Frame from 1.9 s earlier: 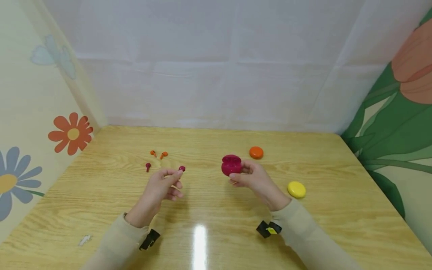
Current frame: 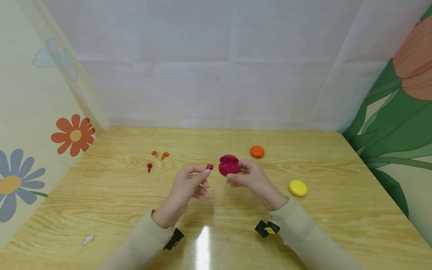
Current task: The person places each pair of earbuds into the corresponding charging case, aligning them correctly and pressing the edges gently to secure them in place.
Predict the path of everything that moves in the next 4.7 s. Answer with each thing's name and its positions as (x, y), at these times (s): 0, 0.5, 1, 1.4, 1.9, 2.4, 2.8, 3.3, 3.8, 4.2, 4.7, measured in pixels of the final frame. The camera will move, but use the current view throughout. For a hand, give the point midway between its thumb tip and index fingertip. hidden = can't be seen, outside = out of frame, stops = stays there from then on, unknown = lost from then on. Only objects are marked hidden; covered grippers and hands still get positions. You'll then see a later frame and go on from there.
magenta earbud: (210, 167) (219, 164) (225, 161) (230, 160) (232, 160) (233, 161) hidden hidden hidden hidden hidden
left hand: (213, 173) (224, 169) (228, 165) (232, 162) (235, 163) (234, 164) (235, 164) (235, 167) (225, 167) (204, 167) (189, 169)

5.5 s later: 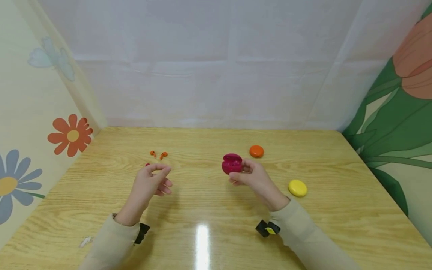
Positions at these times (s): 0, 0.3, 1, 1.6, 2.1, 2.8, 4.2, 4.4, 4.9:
left hand: (172, 169) (167, 165) (155, 167) (151, 169) (148, 170) (148, 171) (152, 172) stops

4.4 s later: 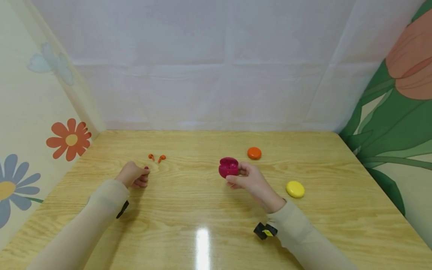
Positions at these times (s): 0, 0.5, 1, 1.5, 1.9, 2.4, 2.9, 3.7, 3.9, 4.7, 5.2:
magenta earbud: (146, 168) (146, 169) (147, 169) (151, 169) (157, 170) (165, 170) (171, 172) (181, 173) (184, 173) (195, 170) (202, 168)
left hand: (150, 175) (150, 176) (151, 175) (155, 177) (161, 176) (169, 177) (175, 178) (186, 180) (189, 180) (201, 177) (208, 175)

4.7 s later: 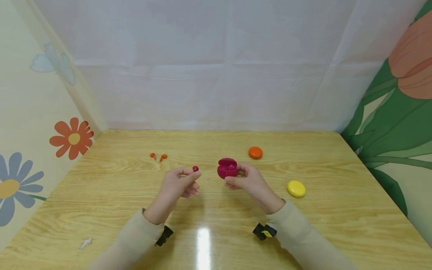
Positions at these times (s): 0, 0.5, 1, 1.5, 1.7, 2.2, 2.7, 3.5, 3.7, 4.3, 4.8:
magenta earbud: (196, 169) (203, 167) (209, 164) (216, 160) (219, 160) (221, 160) (220, 161) hidden hidden hidden hidden
left hand: (202, 176) (209, 174) (216, 172) (223, 168) (226, 166) (229, 167) (230, 168) (221, 163) (223, 163) (224, 163) (225, 167)

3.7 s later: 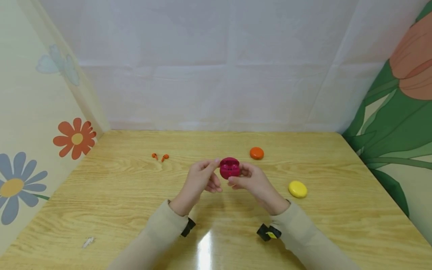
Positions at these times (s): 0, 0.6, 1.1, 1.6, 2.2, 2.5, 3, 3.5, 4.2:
magenta charging case: (229, 167) (230, 169) (231, 171) (240, 172) (253, 173) (258, 174) (267, 169) (274, 165) (283, 164)
left hand: (225, 163) (225, 163) (227, 167) (239, 173) (252, 174) (258, 175) (267, 171) (275, 166) (283, 164)
right hand: (232, 175) (232, 175) (234, 176) (246, 173) (261, 174) (265, 173) (274, 168) (283, 164) (293, 161)

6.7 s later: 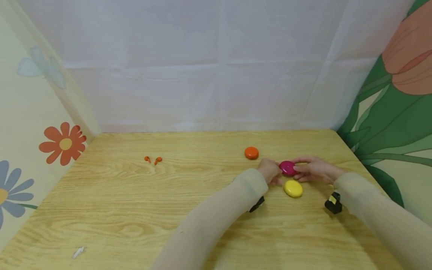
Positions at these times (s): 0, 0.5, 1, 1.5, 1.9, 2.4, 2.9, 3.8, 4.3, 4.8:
left hand: (287, 172) (287, 173) (284, 170) (270, 164) (253, 158) (245, 153) (244, 152) (246, 153) (250, 154) (250, 156)
right hand: (297, 165) (298, 167) (300, 166) (298, 159) (292, 150) (276, 147) (268, 151) (263, 152) stops

